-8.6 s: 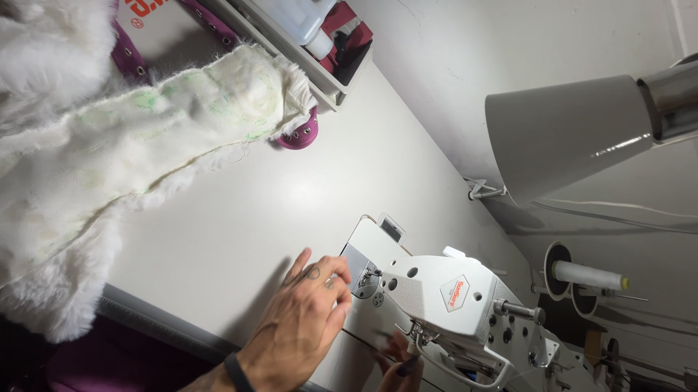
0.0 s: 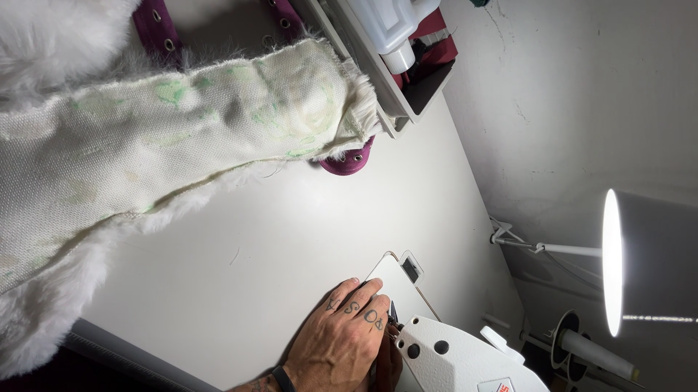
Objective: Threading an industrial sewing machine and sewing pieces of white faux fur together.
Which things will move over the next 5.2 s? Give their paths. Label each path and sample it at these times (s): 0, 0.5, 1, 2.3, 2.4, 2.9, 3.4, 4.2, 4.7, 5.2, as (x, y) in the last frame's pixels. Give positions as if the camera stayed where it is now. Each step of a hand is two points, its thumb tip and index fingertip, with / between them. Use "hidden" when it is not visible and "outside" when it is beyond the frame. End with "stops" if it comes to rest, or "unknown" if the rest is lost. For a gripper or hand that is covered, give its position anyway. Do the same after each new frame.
left hand: (379, 329)/(383, 313) (381, 327)/(384, 318) (380, 331)/(387, 319) outside outside outside (289, 383)/(271, 378) outside outside outside

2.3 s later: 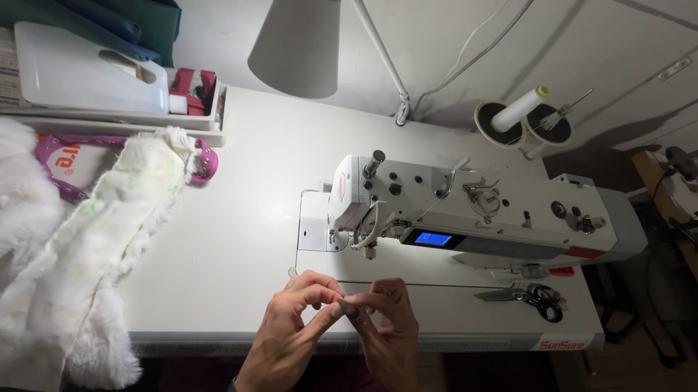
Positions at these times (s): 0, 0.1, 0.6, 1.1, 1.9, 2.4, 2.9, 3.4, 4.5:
black-handled scissors: (526, 297) (526, 297) (526, 297) (540, 309) (482, 368) (328, 347) (357, 343) (584, 316) (455, 266)
white sewing thread: (342, 296) (348, 299) hidden hidden hidden (312, 290) (309, 295) (247, 291) (289, 256)
left hand: (344, 303)/(343, 323) (349, 307)/(346, 325) (301, 313)/(294, 315) (297, 299)/(288, 306) (317, 290)/(316, 291) (310, 304)/(310, 307) (305, 305)/(305, 308) (240, 296)/(241, 301) (290, 261)/(292, 272)
right hand: (346, 309)/(348, 301) (352, 312)/(356, 306) (565, 343)/(567, 327) (571, 334)/(566, 315) outside outside outside (586, 334)/(592, 345) (319, 335)/(302, 307)

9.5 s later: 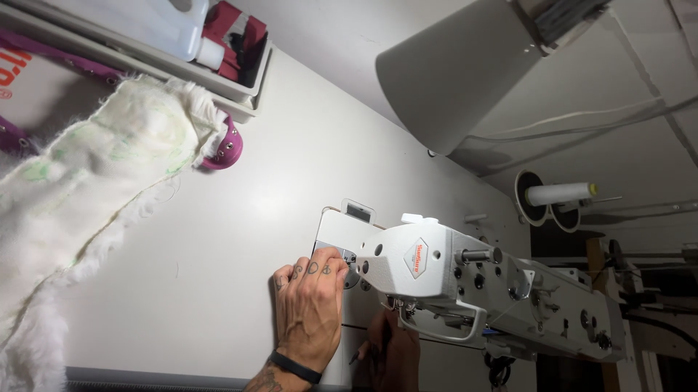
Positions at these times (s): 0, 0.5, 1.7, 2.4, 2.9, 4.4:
white sewing thread: hidden (366, 293) hidden (364, 354) (361, 359) hidden
left hand: (338, 272)/(346, 279) (348, 276)/(351, 281) (347, 323)/(345, 329) (368, 374)/(366, 391) (362, 366)/(361, 374) (327, 263)/(332, 259)
right hand: (392, 312)/(376, 328) (390, 311)/(374, 321) (371, 363)/(370, 333) (369, 371)/(373, 369) (376, 365)/(365, 360) (356, 309)/(346, 278)

